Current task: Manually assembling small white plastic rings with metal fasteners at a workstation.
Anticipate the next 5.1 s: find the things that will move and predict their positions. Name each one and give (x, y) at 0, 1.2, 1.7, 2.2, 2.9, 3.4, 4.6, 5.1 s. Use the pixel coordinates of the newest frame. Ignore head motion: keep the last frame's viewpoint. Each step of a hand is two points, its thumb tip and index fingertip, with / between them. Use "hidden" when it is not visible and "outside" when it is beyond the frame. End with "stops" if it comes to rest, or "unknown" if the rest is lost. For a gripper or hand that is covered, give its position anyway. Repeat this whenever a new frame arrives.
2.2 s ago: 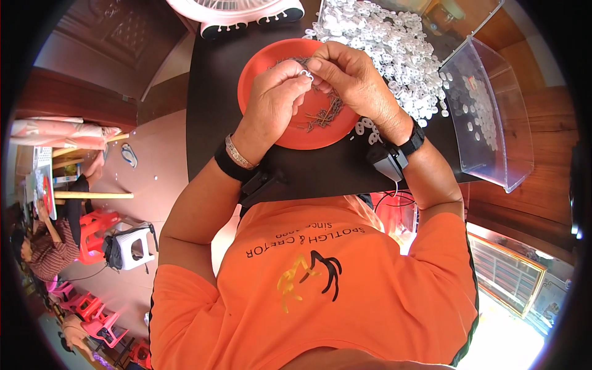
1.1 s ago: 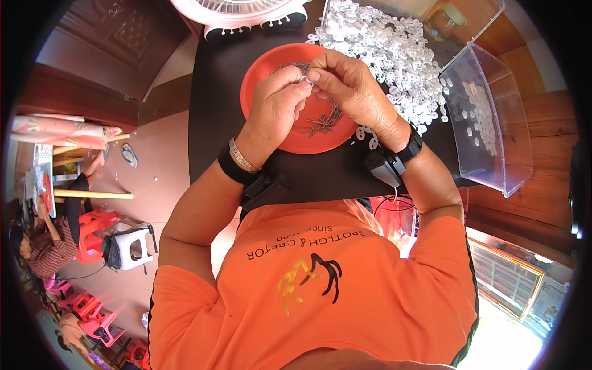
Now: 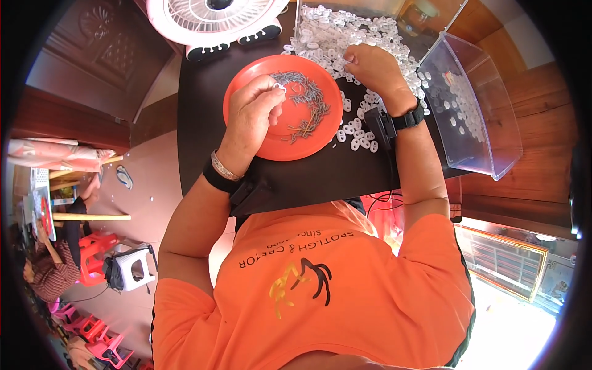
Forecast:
right hand: (347, 62)/(351, 59) (297, 74)/(289, 70) (297, 76)/(290, 71) (296, 77)/(290, 72) (295, 78)/(290, 72) stops

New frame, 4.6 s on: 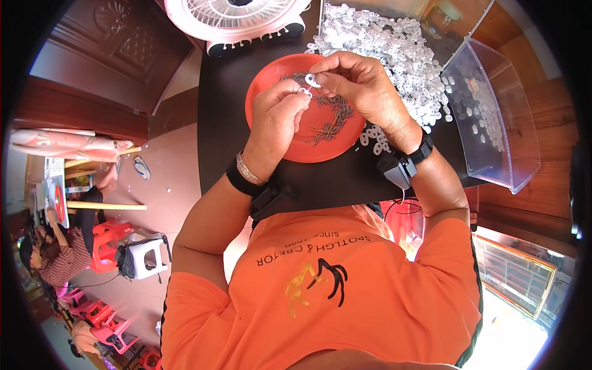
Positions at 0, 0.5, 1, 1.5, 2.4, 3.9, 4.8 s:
white plastic oval cap piece: (313, 80) (312, 82) (305, 82) (306, 85) (310, 93) (305, 85) hidden
left hand: (305, 94)/(305, 109) (305, 94)/(308, 108) (302, 89)/(309, 103) (294, 84)/(308, 92) (293, 91)/(309, 101) (289, 82)/(299, 99) (299, 78)/(308, 94)
right hand: (320, 80)/(313, 75) (320, 81)/(315, 77) (314, 87)/(307, 79) (309, 100)/(307, 79) (306, 102)/(308, 91) (305, 97)/(306, 78) (442, 137)/(448, 129)

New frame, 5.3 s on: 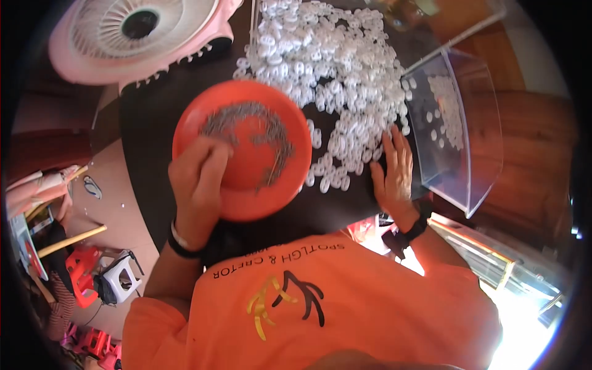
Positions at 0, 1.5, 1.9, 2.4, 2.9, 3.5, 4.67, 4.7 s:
left hand: (215, 147)/(225, 156) (210, 140)/(221, 150) (195, 139)/(209, 143) (173, 142)/(181, 151) (151, 198)/(158, 201) (167, 203)/(169, 194) (177, 179)/(180, 168) (176, 181)/(179, 170)
right hand: (376, 163)/(386, 135) (375, 163)/(379, 138) (374, 171)/(380, 143) (363, 167)/(372, 141) (360, 164)/(366, 139) (358, 155)/(360, 127) (333, 114)/(333, 111) (333, 115)/(334, 111)

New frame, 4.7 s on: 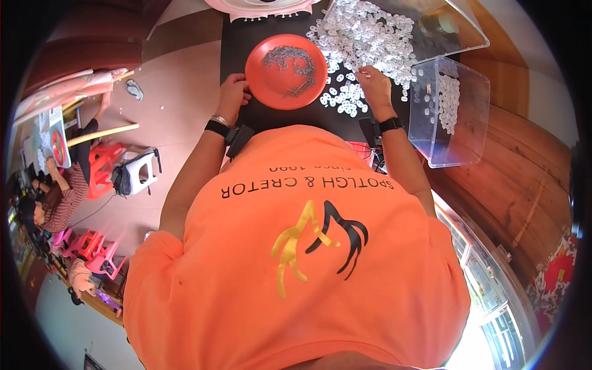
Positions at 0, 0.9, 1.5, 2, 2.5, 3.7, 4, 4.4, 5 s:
white plastic oval base piece: hidden (307, 71) (290, 75) (250, 63) (238, 76) (275, 65) (281, 65) (283, 69) (287, 72)
left hand: (246, 82)/(248, 77) (295, 69)/(304, 79) (283, 70)/(289, 76) (248, 61)/(252, 67) (237, 77)/(239, 84) (273, 66)/(274, 74) (281, 66)/(281, 74) (282, 70)/(280, 79) (286, 76)/(283, 83)
right hand: (357, 73)/(359, 71) (314, 69)/(309, 65) (291, 80)/(289, 73) (296, 64)/(293, 59) (297, 71)/(294, 68) (304, 58)/(298, 57) (294, 60)/(290, 65) (293, 64)/(289, 67) (295, 69)/(294, 74)

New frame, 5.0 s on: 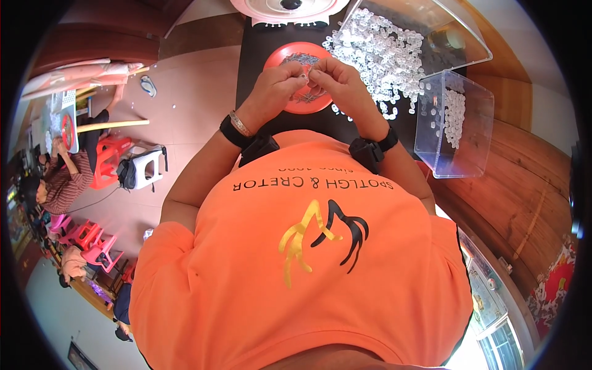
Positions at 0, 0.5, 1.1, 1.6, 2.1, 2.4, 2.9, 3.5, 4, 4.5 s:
white plastic oval base piece: (304, 76) (303, 79) (290, 84) (300, 61) (405, 56) (415, 56) (424, 58) (399, 56) (393, 54) (383, 55)
white plastic oval cap piece: hidden hidden hidden (366, 53) (419, 62) (425, 64) (444, 59) (417, 57) (407, 53) (400, 52)
left hand: (304, 80)/(300, 86) (304, 81)/(303, 87) (290, 84)/(285, 93) (299, 61)/(298, 70) (398, 56)/(397, 66) (410, 54)/(407, 66) (423, 58)/(413, 68) (398, 60)/(385, 66) (392, 58)/(380, 65) (383, 58)/(370, 65)
right hand: (313, 74)/(311, 78) (307, 77)/(307, 83) (344, 58)/(349, 58) (373, 53)/(366, 54) (420, 77)/(425, 61) (427, 76)/(430, 60) (451, 65)/(442, 51) (427, 65)/(419, 54) (419, 58)/(409, 48) (411, 57)/(404, 46)

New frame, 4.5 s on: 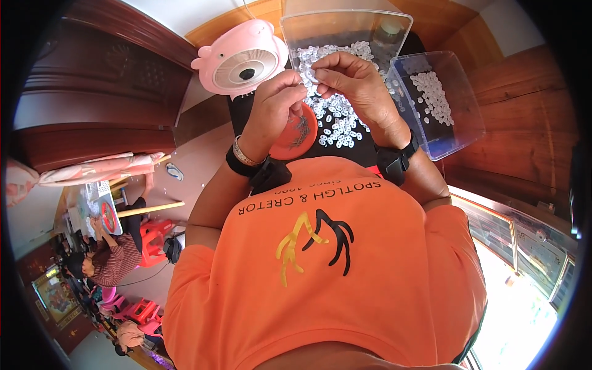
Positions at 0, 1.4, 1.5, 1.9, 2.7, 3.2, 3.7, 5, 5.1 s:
white plastic oval base piece: (302, 85) (308, 89) (309, 90) (315, 93) hidden hidden hidden hidden hidden
white plastic oval cap piece: (312, 75) (309, 85) (309, 86) (316, 90) hidden hidden hidden hidden hidden
left hand: (302, 88)/(299, 98) (295, 81)/(308, 93) (293, 81)/(307, 93) (301, 86)/(312, 99) (291, 103)/(303, 112) (272, 114)/(284, 120) (268, 118)/(281, 124) (265, 119)/(274, 125) (264, 119)/(273, 125)
right hand: (320, 73)/(314, 69) (307, 95)/(307, 80) (307, 94)/(306, 81) (312, 97)/(310, 89) (384, 88)/(382, 86) (353, 123)/(354, 117) (341, 118)/(338, 118) (277, 119)/(274, 113) (276, 120)/(273, 114)

